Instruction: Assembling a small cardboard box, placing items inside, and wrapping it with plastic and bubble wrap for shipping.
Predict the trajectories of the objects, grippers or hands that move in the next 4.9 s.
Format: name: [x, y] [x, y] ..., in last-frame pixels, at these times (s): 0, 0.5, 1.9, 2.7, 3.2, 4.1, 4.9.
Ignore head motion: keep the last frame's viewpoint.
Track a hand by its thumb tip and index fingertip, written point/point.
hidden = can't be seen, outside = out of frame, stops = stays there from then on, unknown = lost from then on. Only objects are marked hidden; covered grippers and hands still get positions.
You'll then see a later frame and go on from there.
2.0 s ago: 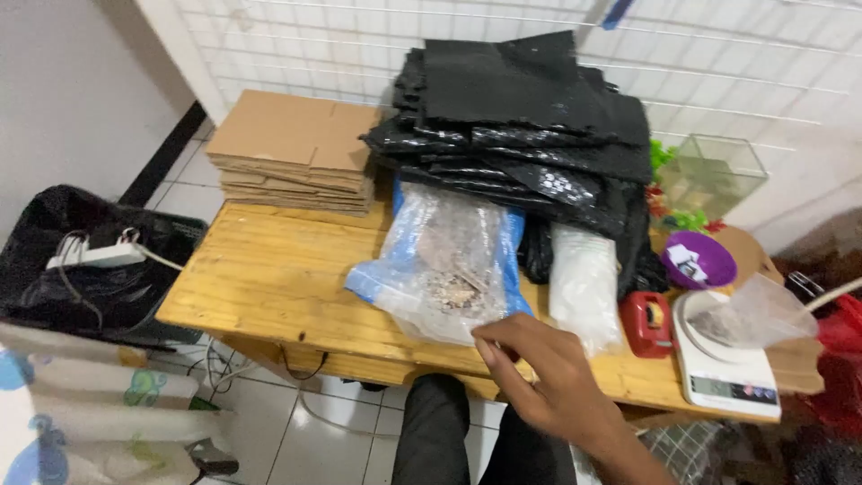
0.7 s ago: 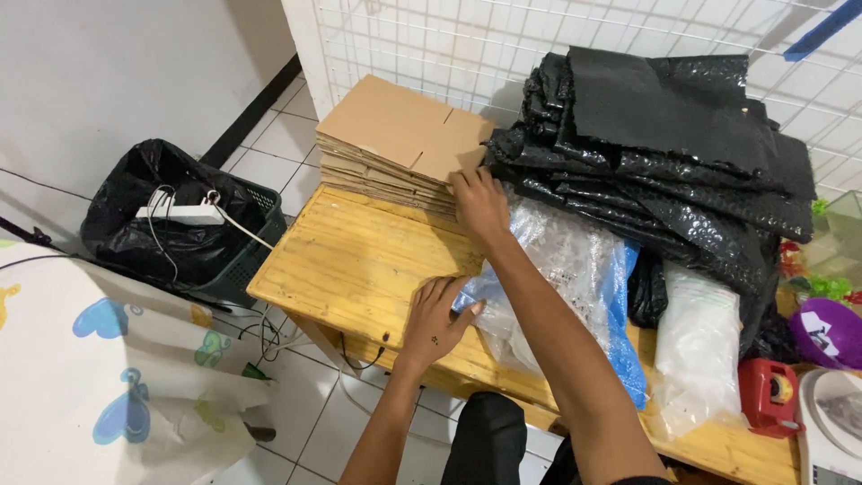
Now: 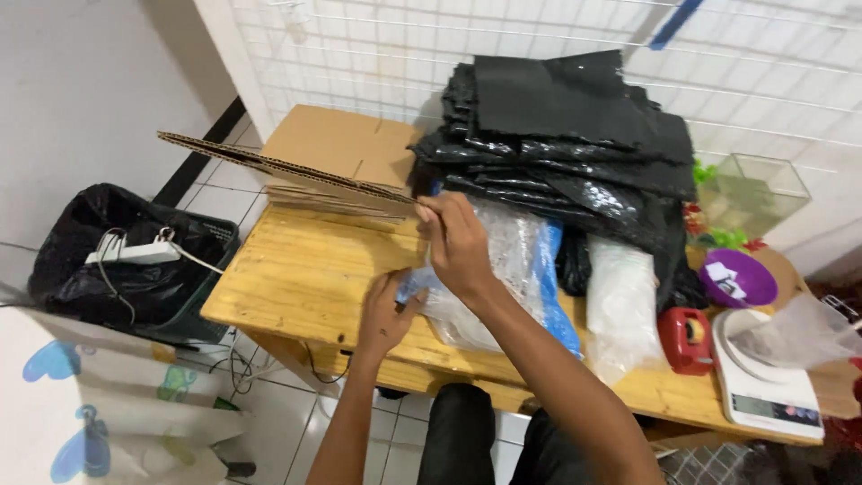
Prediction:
small brown cardboard box: [296, 172] [579, 253] [665, 349] [675, 343] [664, 337] [652, 334] [669, 329]
left hand: [419, 294]/[411, 268] [493, 276]/[469, 240] [648, 346]/[646, 303] [630, 343]/[645, 312] [641, 353]/[669, 327] [625, 308]/[599, 276] [631, 306]/[605, 274]
right hand: [426, 210]/[420, 204] [635, 325]/[622, 315] [604, 398]/[619, 332] [606, 393]/[619, 333] [613, 350]/[619, 312] [616, 327]/[614, 296] [621, 326]/[618, 295]

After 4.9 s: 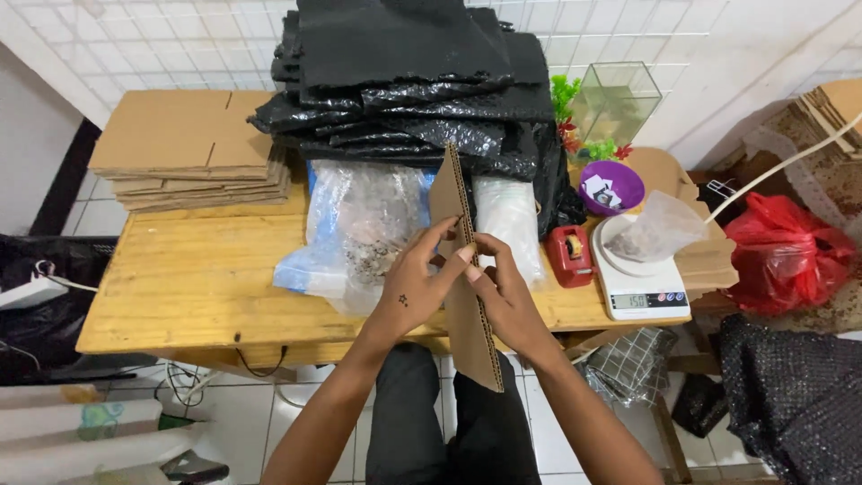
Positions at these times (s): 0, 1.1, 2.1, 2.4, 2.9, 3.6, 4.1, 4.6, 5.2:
small brown cardboard box: [465, 267] [462, 268] [451, 259] [444, 262] [447, 251] [449, 246] [457, 251] [457, 249] [453, 245]
left hand: [469, 244]/[455, 216] [447, 250]/[434, 210] [403, 250]/[406, 209] [404, 247]/[406, 208] [392, 248]/[396, 201] [399, 214]/[412, 164] [436, 222]/[445, 174] [459, 207]/[457, 179] [447, 173]/[454, 162]
right hand: [471, 264]/[473, 232] [483, 265]/[489, 225] [488, 264]/[471, 245] [486, 265]/[465, 243] [500, 258]/[484, 239] [493, 274]/[501, 215] [496, 266]/[499, 210] [486, 263]/[483, 212] [491, 271]/[472, 228]

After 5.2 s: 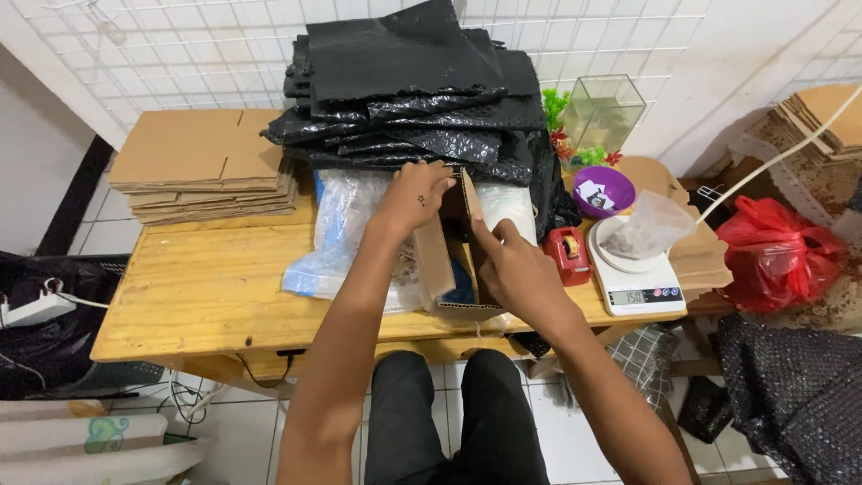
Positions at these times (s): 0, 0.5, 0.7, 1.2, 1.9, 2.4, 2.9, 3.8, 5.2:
left hand: [448, 179]/[454, 169] [438, 179]/[446, 170] [439, 179]/[446, 170] [460, 206]/[464, 186] [449, 207]/[460, 195] [446, 236]/[447, 232] [479, 338]/[454, 266] [459, 271]/[447, 276] [444, 253]/[434, 222]
right hand: [492, 268]/[473, 228] [483, 276]/[466, 241] [478, 280]/[458, 246] [466, 269]/[460, 238] [449, 290]/[461, 243] [468, 280]/[464, 263] [477, 282]/[466, 271] [489, 259]/[467, 244] [453, 238]/[462, 221]

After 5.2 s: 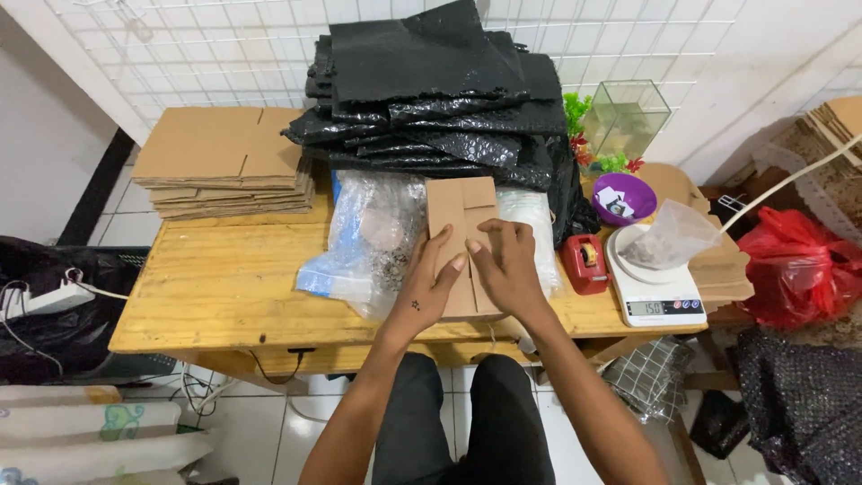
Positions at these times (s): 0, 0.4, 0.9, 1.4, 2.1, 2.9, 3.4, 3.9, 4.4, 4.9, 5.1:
small brown cardboard box: [465, 245] [470, 247] [470, 236] [461, 255] [462, 257] [463, 270] stops
left hand: [462, 258]/[452, 226] [472, 244]/[434, 224] [394, 246]/[413, 227] [410, 251]/[400, 239] [438, 273]/[429, 262] [481, 360]/[464, 316] [480, 338]/[457, 333] [483, 342]/[457, 329] [466, 309]/[433, 270] [464, 277]/[426, 256] [455, 287]/[427, 263]
right hand: [470, 243]/[480, 226] [488, 226]/[496, 218] [561, 231]/[523, 222] [510, 244]/[505, 232] [489, 266]/[497, 240] [499, 240]/[478, 194] [493, 224]/[481, 207] [489, 226]/[482, 202] [489, 219]/[512, 205] [492, 244]/[517, 215] [493, 239]/[517, 209]

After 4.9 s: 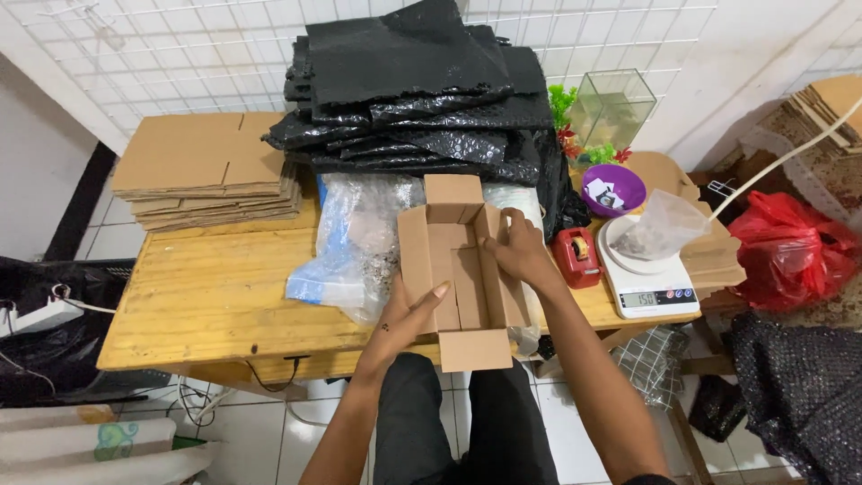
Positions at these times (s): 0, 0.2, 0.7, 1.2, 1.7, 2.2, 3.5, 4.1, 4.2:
small brown cardboard box: [458, 272] [455, 267] [448, 266] [447, 265] [447, 262] stops
small clear plastic bag: hidden hidden hidden hidden hidden hidden [534, 318] [571, 341] [566, 340]
left hand: [453, 279]/[415, 258] [445, 290]/[417, 266] [433, 304]/[409, 265] [430, 307]/[408, 264] [424, 291]/[381, 257] [425, 284]/[390, 247] [532, 347]/[529, 324] [553, 390]/[557, 314] [546, 373]/[552, 317]
right hand: [482, 243]/[506, 212] [482, 238]/[505, 206] [470, 234]/[487, 206] [476, 235]/[481, 204] [466, 223]/[488, 202] [458, 223]/[495, 203] [530, 321]/[553, 277] [587, 306]/[577, 285] [582, 304]/[571, 288]

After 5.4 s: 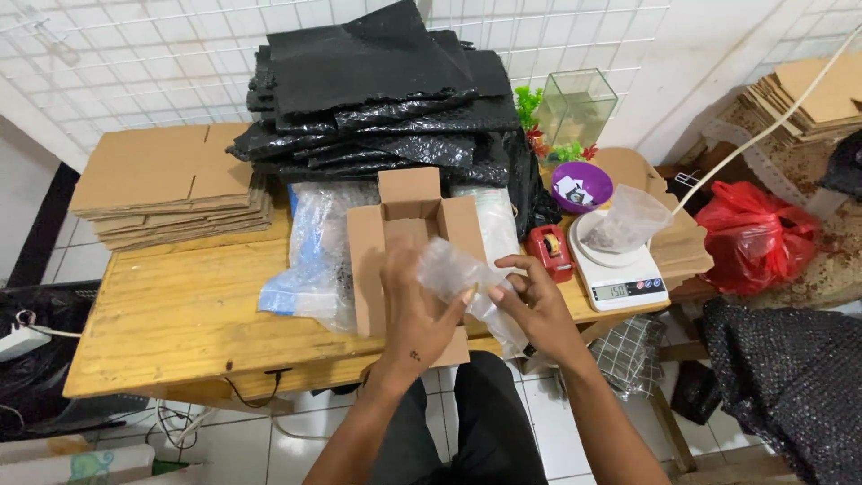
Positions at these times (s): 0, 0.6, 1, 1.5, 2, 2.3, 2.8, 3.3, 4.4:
small clear plastic bag: [471, 286] [501, 301] [522, 297] [549, 306] [537, 308] [517, 295] [503, 275] hidden hidden
left hand: [472, 295]/[431, 249] [497, 281]/[498, 258] [508, 269]/[519, 254] [525, 277]/[531, 262] [512, 256]/[513, 259] [510, 220]/[517, 219] [506, 231]/[514, 227] [511, 277]/[504, 285] [532, 262]/[509, 237]
right hand: [494, 294]/[496, 265] [517, 296]/[526, 255] [534, 296]/[548, 270] [570, 304]/[555, 284] [545, 315]/[545, 298] [519, 307]/[525, 291] [505, 289]/[511, 270] [533, 232]/[531, 223] [522, 200]/[524, 192]

